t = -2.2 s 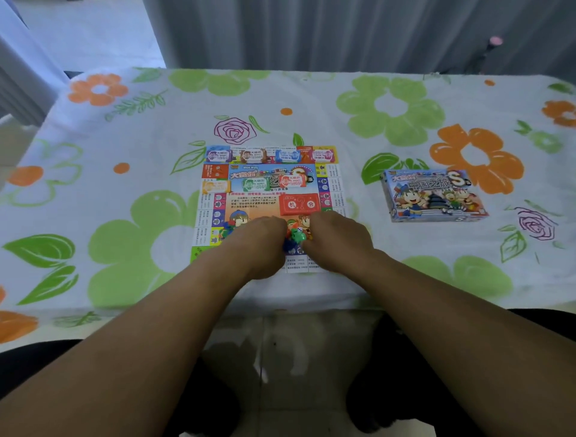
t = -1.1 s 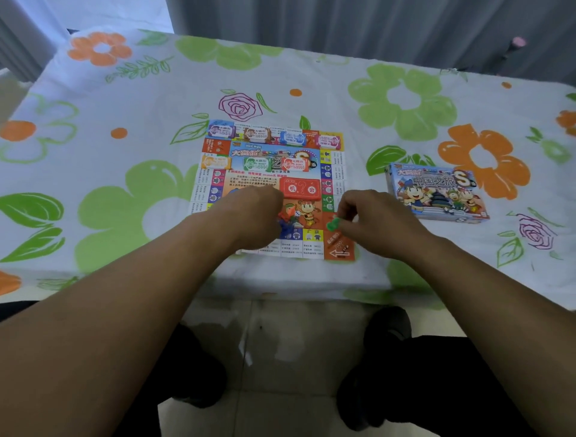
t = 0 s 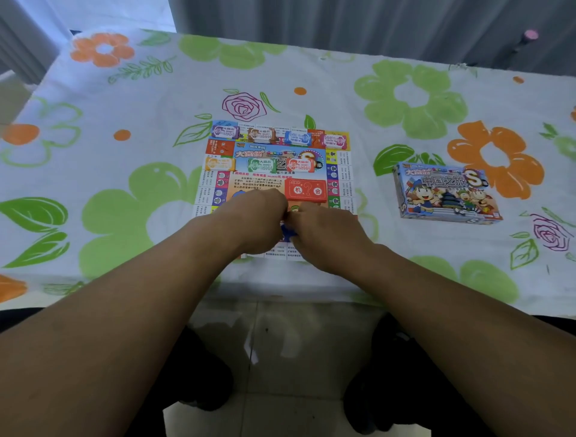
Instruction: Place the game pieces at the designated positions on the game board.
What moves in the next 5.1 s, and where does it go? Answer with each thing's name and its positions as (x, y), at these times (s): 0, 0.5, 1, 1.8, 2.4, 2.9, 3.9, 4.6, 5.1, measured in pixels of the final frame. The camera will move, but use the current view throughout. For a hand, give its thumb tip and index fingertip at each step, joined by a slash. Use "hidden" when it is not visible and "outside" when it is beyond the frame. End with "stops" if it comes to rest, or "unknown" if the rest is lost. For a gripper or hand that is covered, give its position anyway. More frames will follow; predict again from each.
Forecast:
blue game pawn: (289, 232) (289, 232) (297, 232) (353, 208) (356, 235) (354, 238) hidden (353, 241) (353, 241)
orange game pawn: (292, 218) (292, 218) (292, 218) hidden hidden hidden (295, 212) (345, 238) (347, 248)
left hand: (268, 226)/(281, 215) (269, 224)/(280, 214) (277, 230)/(281, 222) (296, 222)/(297, 212) (306, 216)/(307, 204) (306, 217)/(305, 204) (264, 207)/(272, 198) (292, 212)/(293, 201) (290, 213)/(291, 202)
right hand: (289, 226)/(283, 218) (294, 229)/(297, 222) (295, 234)/(299, 218) (351, 212)/(349, 208) (357, 236)/(356, 233) (354, 236)/(354, 232) (301, 204)/(295, 202) (352, 231)/(348, 229) (347, 237)/(344, 234)

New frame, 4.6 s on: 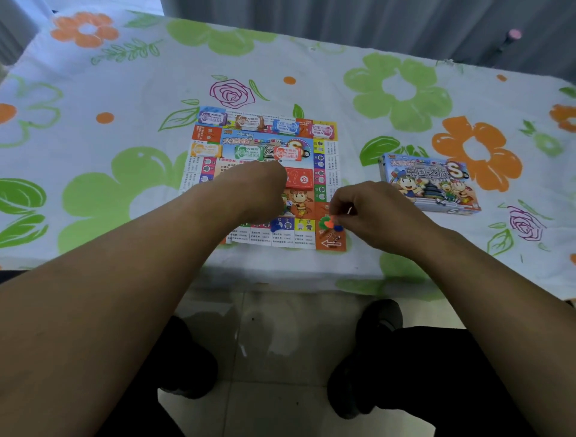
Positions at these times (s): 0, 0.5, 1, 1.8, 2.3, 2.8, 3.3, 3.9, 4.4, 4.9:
orange game pawn: (329, 223) (331, 234) (331, 235) hidden hidden hidden (332, 236) stops
red game pawn: hidden hidden hidden (272, 204) (278, 193) (285, 181) (340, 219) (343, 237) stops
left hand: (278, 198)/(280, 187) (275, 199)/(278, 188) (277, 197)/(279, 186) (244, 193)/(254, 185) (244, 197)/(255, 188) (249, 200)/(258, 191) (283, 203)/(286, 193) (276, 205)/(278, 196) (276, 206)/(278, 195) (267, 211)/(277, 202)
right hand: (336, 217)/(333, 215) (331, 224)/(329, 221) (334, 225)/(329, 225) (273, 205)/(270, 192) (267, 206)/(264, 190) (280, 183)/(277, 180) (340, 219)/(341, 218) (346, 234)/(344, 234) (345, 237)/(343, 234) (345, 211)/(345, 214)

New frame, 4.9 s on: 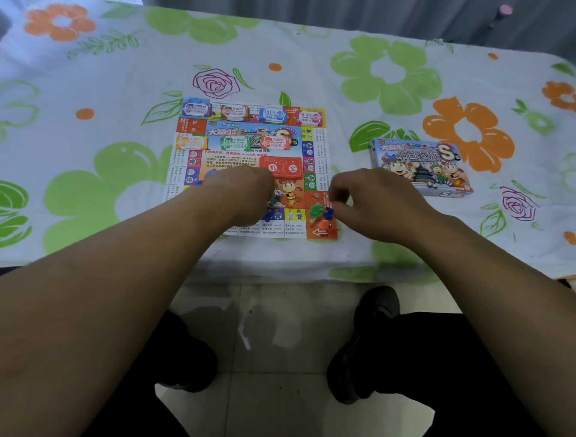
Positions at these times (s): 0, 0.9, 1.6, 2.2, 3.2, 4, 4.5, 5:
blue game pawn: (269, 215) (277, 202) (310, 216) (314, 230) stops
small white die: hidden hidden hidden hidden hidden (278, 191) (288, 165) (311, 140)
left hand: (256, 202)/(265, 192) (268, 198)/(271, 199) (277, 196)/(271, 195) (277, 199)/(270, 198) (269, 199)/(264, 198) (254, 186)/(249, 186) (256, 184)/(248, 184) (279, 166)/(266, 168)
right hand: (334, 198)/(334, 201) (287, 193)/(280, 184) (312, 208)/(315, 208) (311, 225)/(314, 222) (298, 209)/(301, 200) (275, 193)/(280, 187) (288, 164)/(291, 164) (314, 139)/(314, 138)

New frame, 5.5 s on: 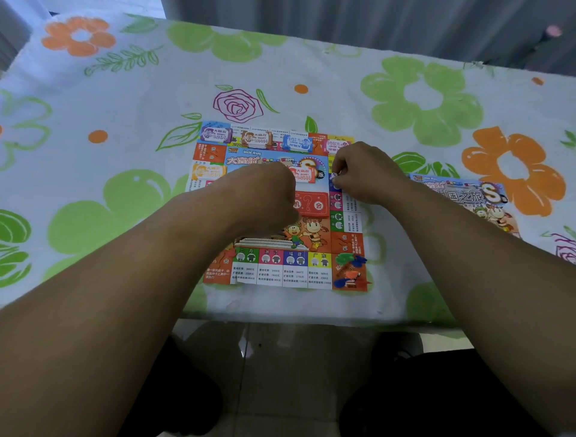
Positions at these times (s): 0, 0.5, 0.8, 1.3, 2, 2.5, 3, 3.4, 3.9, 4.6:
bunch of small colorful tokens: hidden (216, 241) (216, 241) (216, 241) (217, 238) (220, 232) (218, 231) stops
left hand: (302, 209)/(290, 209) (284, 209)/(274, 209) (224, 216)/(219, 207) (219, 250)/(214, 215) (217, 239)/(217, 220) (218, 238)/(217, 228) (218, 228)/(217, 220) stops
right hand: (336, 177)/(336, 174) (325, 167)/(326, 159) (284, 171)/(281, 162) (239, 244)/(237, 216) (230, 255)/(221, 216) (225, 248)/(219, 216) (226, 249)/(219, 215) (225, 243)/(224, 218) (226, 240)/(225, 223) (232, 239)/(233, 229)

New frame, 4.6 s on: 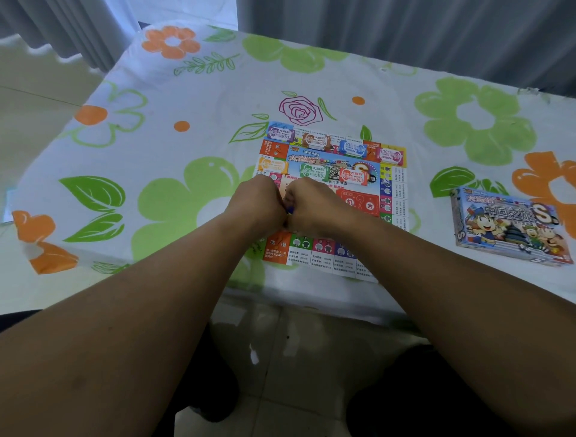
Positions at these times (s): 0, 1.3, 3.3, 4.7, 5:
bunch of small colorful tokens: (289, 210) (275, 186) hidden hidden hidden
left hand: (278, 217)/(279, 210) (277, 191)/(287, 187) (275, 214)/(274, 219) (268, 210)/(273, 213) (264, 203)/(273, 206)
right hand: (289, 226)/(294, 216) (275, 197)/(280, 188) (285, 225)/(284, 216) (289, 221)/(282, 214) (290, 222)/(282, 214)

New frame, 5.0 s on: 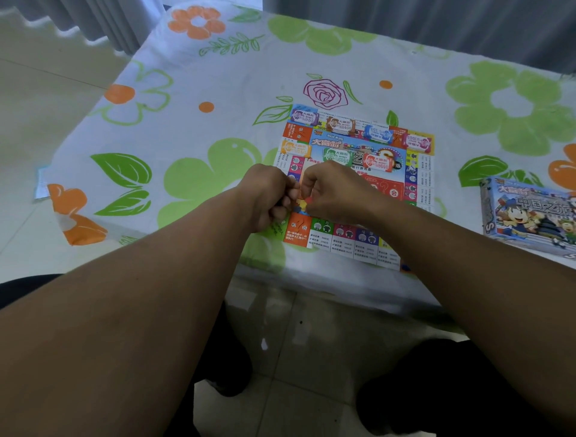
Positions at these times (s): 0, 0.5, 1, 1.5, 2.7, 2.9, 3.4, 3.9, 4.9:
bunch of small colorful tokens: hidden (284, 196) hidden hidden (272, 161) (278, 164) (284, 165) (274, 177) (281, 176)
left hand: (286, 186)/(296, 189) (288, 177)/(304, 179) (288, 177)/(286, 187) (286, 186)/(285, 190) (272, 134)/(296, 127) (280, 136)/(301, 134) (294, 146)/(320, 144) (280, 161)/(297, 157) (293, 170)/(307, 161)
right hand: (312, 205)/(304, 197) (292, 191)/(290, 178) (310, 195)/(313, 193) (301, 193)/(304, 195) (306, 154)/(294, 148) (292, 178)/(285, 167) (294, 176)/(300, 168) (338, 176)/(340, 175) (334, 174)/(331, 177)

